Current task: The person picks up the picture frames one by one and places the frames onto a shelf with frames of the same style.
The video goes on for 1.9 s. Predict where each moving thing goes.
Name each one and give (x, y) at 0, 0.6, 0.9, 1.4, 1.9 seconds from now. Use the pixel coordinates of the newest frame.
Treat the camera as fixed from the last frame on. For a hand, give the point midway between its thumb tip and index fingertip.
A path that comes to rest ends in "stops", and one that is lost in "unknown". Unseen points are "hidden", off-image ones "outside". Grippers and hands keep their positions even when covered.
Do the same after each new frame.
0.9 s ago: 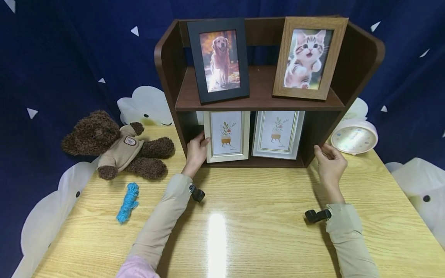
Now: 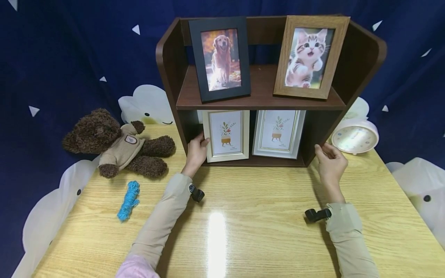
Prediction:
left hand: (209, 134) (208, 134) (208, 135) (208, 137) (206, 142)

